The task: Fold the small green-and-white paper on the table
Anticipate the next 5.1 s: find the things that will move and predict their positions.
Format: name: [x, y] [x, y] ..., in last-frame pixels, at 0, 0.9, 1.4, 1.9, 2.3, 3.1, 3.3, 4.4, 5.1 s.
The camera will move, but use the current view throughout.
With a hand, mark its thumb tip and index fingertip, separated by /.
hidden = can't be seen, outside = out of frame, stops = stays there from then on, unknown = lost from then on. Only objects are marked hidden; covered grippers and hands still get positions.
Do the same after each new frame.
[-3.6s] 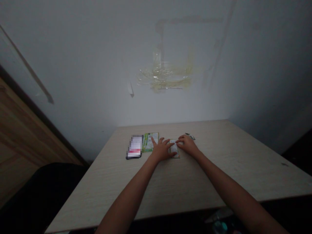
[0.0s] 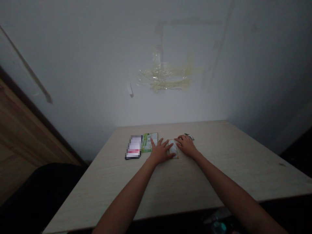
right hand: [177, 144]/[174, 139] [177, 149]/[176, 142] [178, 158]/[176, 143] [179, 160]/[176, 143] [179, 160]/[176, 144] [178, 147]/[177, 147] [178, 146]/[176, 145] [177, 144]/[175, 140] [177, 148]/[176, 142]

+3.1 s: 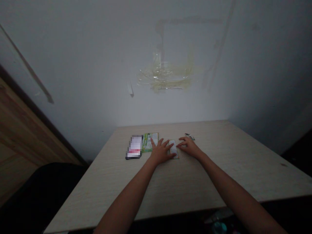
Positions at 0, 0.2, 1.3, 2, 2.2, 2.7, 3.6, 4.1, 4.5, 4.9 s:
left hand: [176, 155]/[174, 144] [176, 155]/[174, 144] [176, 155]/[175, 144] [176, 155]/[174, 144] [176, 155]/[175, 144] [175, 154]/[174, 144] [171, 148]/[170, 143] [171, 148]/[170, 143] [172, 149]/[167, 138] [172, 150]/[168, 141]
right hand: [179, 147]/[177, 146] [179, 145]/[177, 145] [177, 144]/[176, 139] [178, 148]/[177, 142] [178, 151]/[177, 142] [179, 159]/[177, 143] [177, 152]/[175, 151] [178, 149]/[175, 146] [179, 147]/[176, 140] [180, 147]/[176, 136]

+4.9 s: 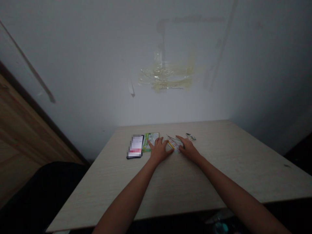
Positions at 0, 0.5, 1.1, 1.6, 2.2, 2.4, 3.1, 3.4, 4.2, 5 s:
left hand: [173, 150]/[168, 141] [172, 149]/[170, 144] [173, 147]/[169, 144] [170, 150]/[171, 146] [171, 158]/[171, 147] [171, 156]/[170, 147] [171, 150]/[170, 146] [169, 148]/[168, 142] [168, 146]/[167, 135] [172, 148]/[171, 146]
right hand: [181, 147]/[176, 136] [183, 144]/[179, 135] [182, 146]/[176, 144] [180, 151]/[175, 148] [179, 157]/[175, 146] [179, 156]/[175, 145] [180, 148]/[178, 144] [179, 147]/[176, 143] [180, 145]/[180, 135] [174, 148]/[175, 145]

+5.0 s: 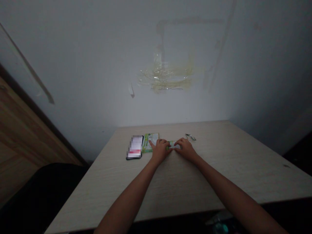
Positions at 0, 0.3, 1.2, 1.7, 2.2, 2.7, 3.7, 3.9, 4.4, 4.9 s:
right hand: [174, 149]/[175, 145] [177, 148]/[175, 146] [181, 149]/[177, 146] [180, 149]/[177, 149] [180, 149]/[177, 148] [176, 146]/[175, 145] [174, 145]/[174, 143] [174, 145]/[174, 143] [174, 146]/[174, 144] [176, 147]/[174, 145]

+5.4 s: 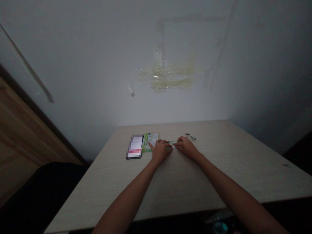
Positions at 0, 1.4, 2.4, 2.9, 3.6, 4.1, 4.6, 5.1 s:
right hand: [176, 146]/[173, 145] [178, 146]/[175, 145] [179, 147]/[178, 146] [180, 148]/[178, 147] [183, 144]/[182, 143] [181, 147]/[179, 146] [179, 150]/[177, 149] [179, 152]/[176, 152]

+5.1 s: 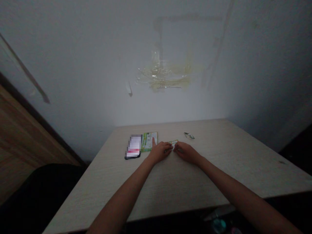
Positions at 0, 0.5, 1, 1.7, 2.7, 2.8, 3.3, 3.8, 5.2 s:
right hand: [177, 151]/[175, 151] [179, 148]/[177, 148] [178, 150]/[176, 149] [180, 144]/[180, 143] [182, 142]/[181, 141] [181, 143]/[179, 143] [180, 143]/[179, 143] [179, 147]/[177, 147] [179, 149]/[176, 149]

